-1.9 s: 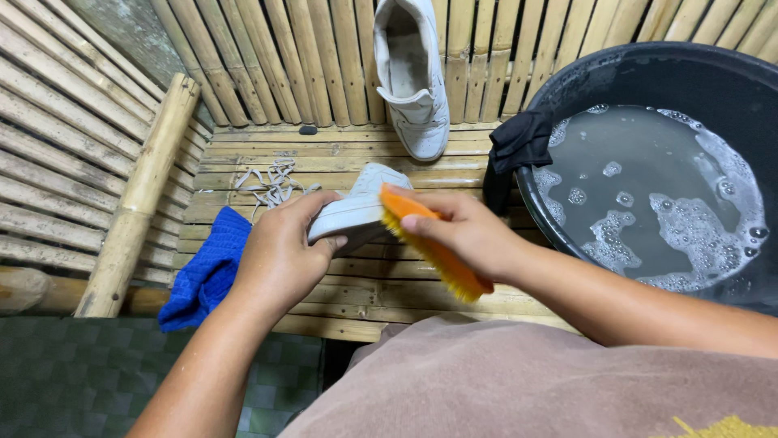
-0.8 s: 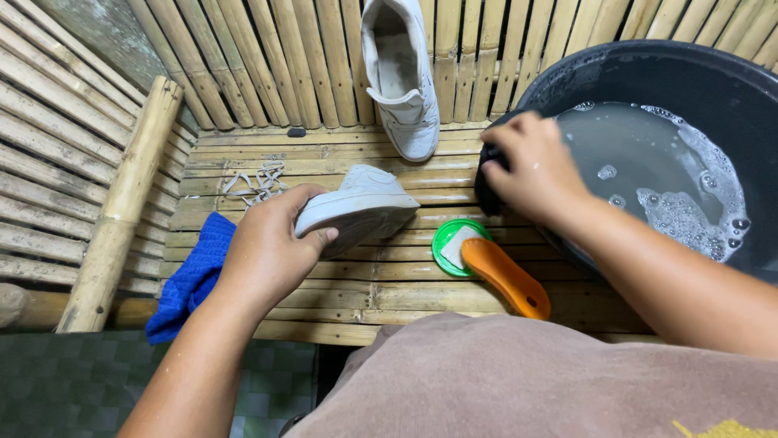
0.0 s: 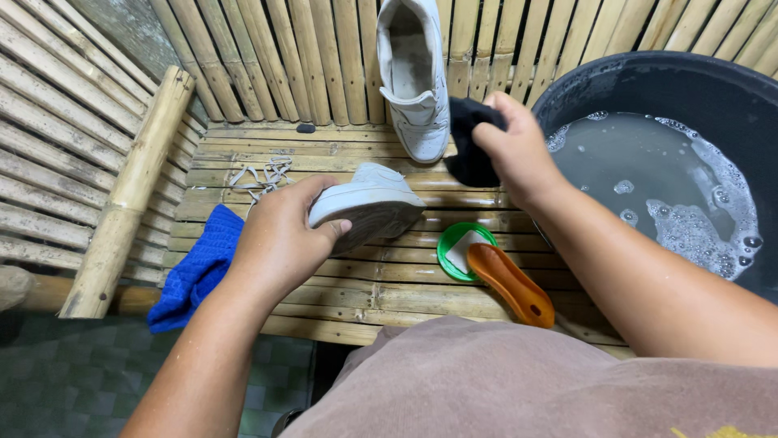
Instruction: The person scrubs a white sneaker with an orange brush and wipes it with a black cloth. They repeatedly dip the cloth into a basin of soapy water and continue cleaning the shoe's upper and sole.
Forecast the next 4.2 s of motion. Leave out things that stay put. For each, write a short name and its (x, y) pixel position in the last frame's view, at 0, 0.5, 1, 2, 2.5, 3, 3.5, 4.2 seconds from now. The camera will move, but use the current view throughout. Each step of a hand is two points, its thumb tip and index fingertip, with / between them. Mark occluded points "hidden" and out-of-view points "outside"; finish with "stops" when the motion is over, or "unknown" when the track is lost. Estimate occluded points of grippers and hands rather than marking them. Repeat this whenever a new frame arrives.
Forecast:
white sneaker: (368, 207) (347, 207) (360, 208) (360, 208) (360, 207) (355, 204) (363, 203) (371, 206)
black cloth: (473, 142) (363, 189) (423, 221) (431, 248) (427, 249) (419, 238) (473, 159) (574, 107)
right hand: (472, 130)/(472, 116) (371, 204)/(367, 189) (409, 205)/(411, 194) (406, 193)/(409, 189) (404, 192)/(411, 193) (389, 179)/(394, 191) (475, 110)/(476, 104) (620, 60)/(636, 45)

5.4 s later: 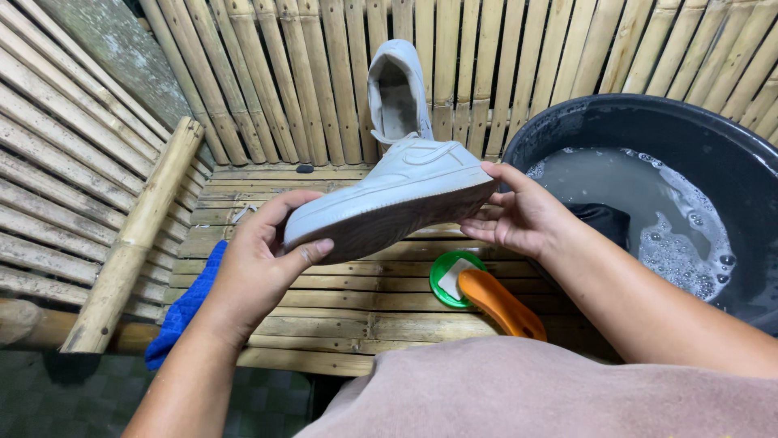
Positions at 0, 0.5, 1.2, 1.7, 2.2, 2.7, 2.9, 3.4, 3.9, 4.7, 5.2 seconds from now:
white sneaker: (391, 198) (406, 217) (405, 235) (409, 227) (411, 221) (422, 190) (410, 234) (397, 258) (387, 246) (401, 251) (416, 258)
orange scrub brush: (501, 304) (501, 304) (501, 304) (501, 304) (501, 304) (501, 304) (501, 304) (501, 304) (477, 287) (476, 267) (431, 166)
left hand: (330, 248)/(326, 206) (356, 245)/(343, 215) (423, 389)/(429, 371) (448, 312)/(475, 320) (490, 293)/(440, 302) (438, 255)/(455, 233) (384, 162)/(374, 150) (397, 255)/(375, 198) (388, 233)/(363, 213) (411, 229)/(357, 209) (429, 230)/(389, 219)
right hand: (487, 164)/(467, 194) (469, 166)/(477, 179) (447, 202)/(465, 188) (453, 198)/(471, 187) (455, 196)/(473, 184) (459, 196)/(473, 176) (442, 205)/(453, 167) (416, 246)/(397, 166) (472, 317)/(466, 263) (449, 245)/(453, 224) (425, 181)/(424, 160)

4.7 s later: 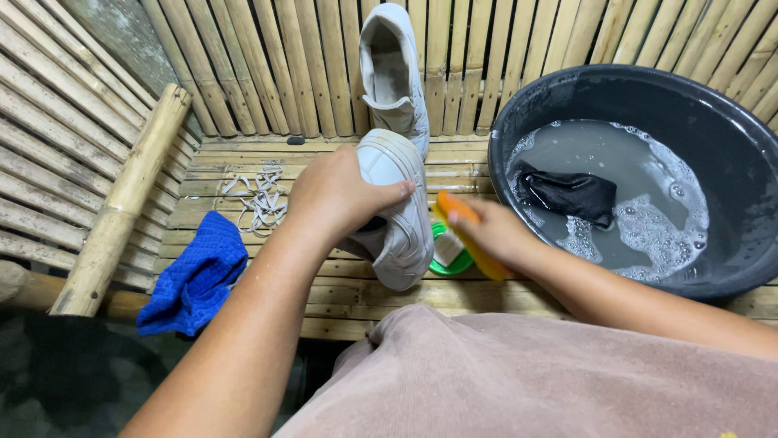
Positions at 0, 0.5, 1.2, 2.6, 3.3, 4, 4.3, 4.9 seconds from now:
white sneaker: (399, 217) (414, 224) (413, 224) (436, 234) (428, 227) (444, 236) (454, 221) (424, 221)
orange scrub brush: (472, 237) (430, 125) (436, 129) (465, 129) (491, 157) (479, 121) (479, 130) (486, 149)
left hand: (409, 193)/(354, 175) (427, 194)/(387, 185) (422, 191)/(386, 181) (452, 221)/(412, 191) (446, 208)/(405, 181) (465, 217)/(425, 187) (464, 223)/(426, 189) (437, 202)/(393, 178)
right hand: (445, 214)/(449, 195) (424, 142)/(423, 123) (425, 166)/(417, 133) (453, 151)/(450, 132) (465, 175)/(455, 139) (456, 146)/(447, 123) (460, 156)/(450, 131) (450, 162)/(431, 129)

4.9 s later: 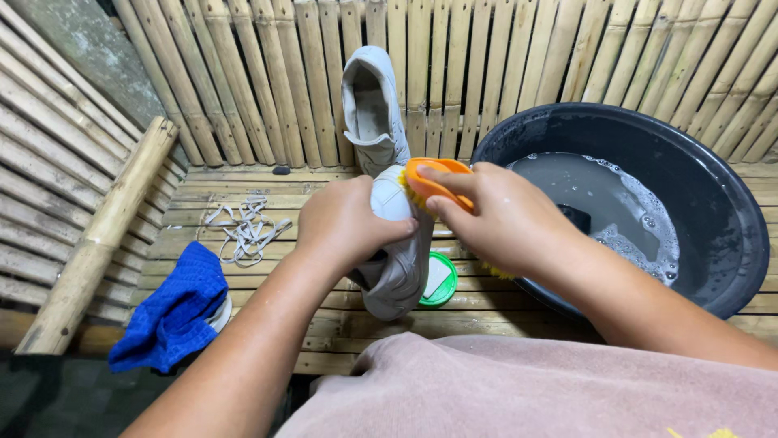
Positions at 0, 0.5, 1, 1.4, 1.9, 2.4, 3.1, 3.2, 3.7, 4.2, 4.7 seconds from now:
white sneaker: (401, 247) (408, 255) (395, 262) (378, 256) (359, 234) (359, 237) (359, 231) (360, 227) (364, 233) (373, 230) (368, 237)
orange scrub brush: (444, 189) (430, 174) (396, 172) (439, 178) (398, 173) (401, 208) (408, 201) (401, 181) (394, 187) (415, 199) (419, 203)
left hand: (413, 229)/(371, 206) (421, 241)/(381, 216) (406, 242)/(361, 228) (393, 248)/(331, 216) (387, 252)/(290, 184) (384, 252)/(305, 198) (385, 245)/(310, 195) (387, 245)/(311, 186) (387, 251)/(316, 198) (398, 248)/(329, 192) (389, 255)/(320, 190)
right hand: (422, 192)/(405, 161) (422, 191)/(410, 164) (392, 202)/(380, 173) (419, 168)/(410, 128) (409, 215)/(391, 183) (398, 223)/(380, 191) (401, 217)/(378, 184) (399, 216)/(377, 186) (397, 218)/(376, 189) (405, 218)/(389, 183) (414, 229)/(398, 199)

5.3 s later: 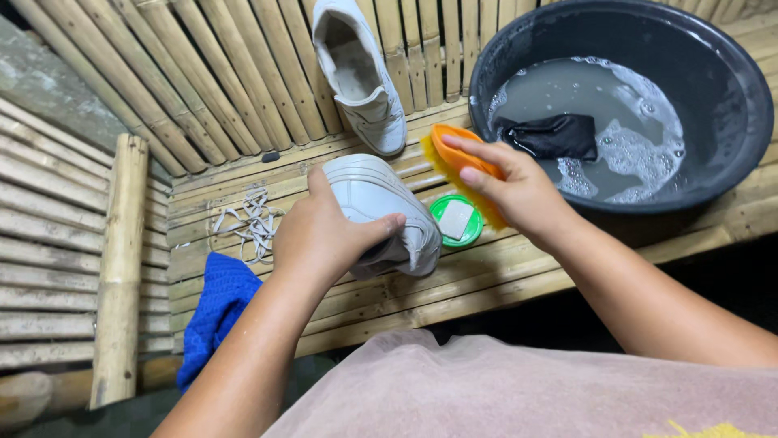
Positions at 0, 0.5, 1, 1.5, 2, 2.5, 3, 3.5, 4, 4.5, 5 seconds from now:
white sneaker: (387, 209) (372, 208) (358, 209) (357, 211) (364, 207) (371, 209) stops
orange scrub brush: (464, 170) (408, 167) (392, 168) (423, 201) (424, 190) (408, 158) (411, 159) (434, 184) (412, 152) (474, 174) (443, 197)
left hand: (401, 226)/(308, 167) (370, 223)/(291, 161) (354, 227)/(299, 161) (355, 225)/(310, 159) (361, 224)/(324, 160) (368, 228)/(329, 162) (367, 227)/(329, 160) (372, 223)/(327, 148) (366, 226)/(337, 153) stops
right hand: (460, 175)/(444, 145) (402, 192)/(388, 171) (376, 189)/(366, 167) (390, 208)/(381, 184) (387, 200)/(388, 180) (384, 180)/(383, 137) (380, 184)/(384, 142) (385, 183)/(390, 146) (378, 180)/(382, 138) (440, 189)/(451, 155) (402, 209)/(422, 170)

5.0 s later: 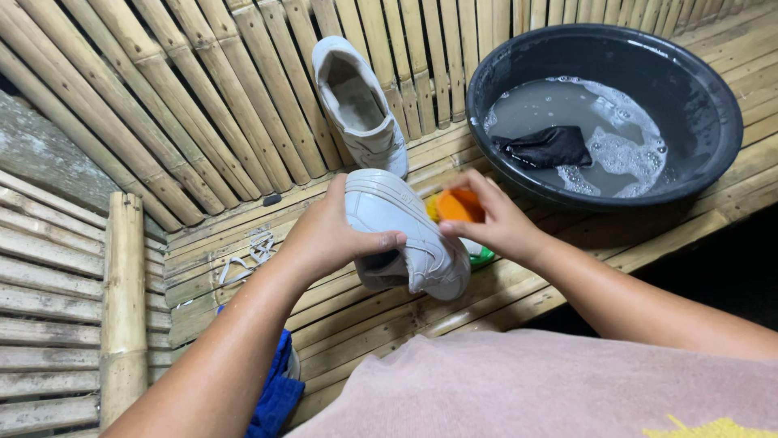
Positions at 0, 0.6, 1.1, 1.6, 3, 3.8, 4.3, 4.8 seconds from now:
white sneaker: (405, 227) (408, 228) (409, 227) (408, 229) (397, 205) (451, 172) (463, 164) (461, 163)
orange scrub brush: (456, 209) (432, 177) (429, 174) (419, 171) (531, 257) stops
black cloth: (546, 147) (546, 147) (546, 147) (546, 147) (510, 155) (548, 149) stops
left hand: (403, 243)/(357, 184) (404, 246)/(359, 182) (405, 246)/(348, 177) (406, 249)/(359, 188) (409, 225)/(353, 135) (468, 185)/(411, 123) (481, 175)/(419, 115) (481, 173)/(418, 112)
right hand: (435, 225)/(443, 186) (422, 205)/(423, 169) (417, 199)/(418, 166) (409, 201)/(412, 159) (518, 145)/(519, 138) (562, 139)/(557, 130) (559, 146)/(566, 112) (550, 127)/(540, 127)

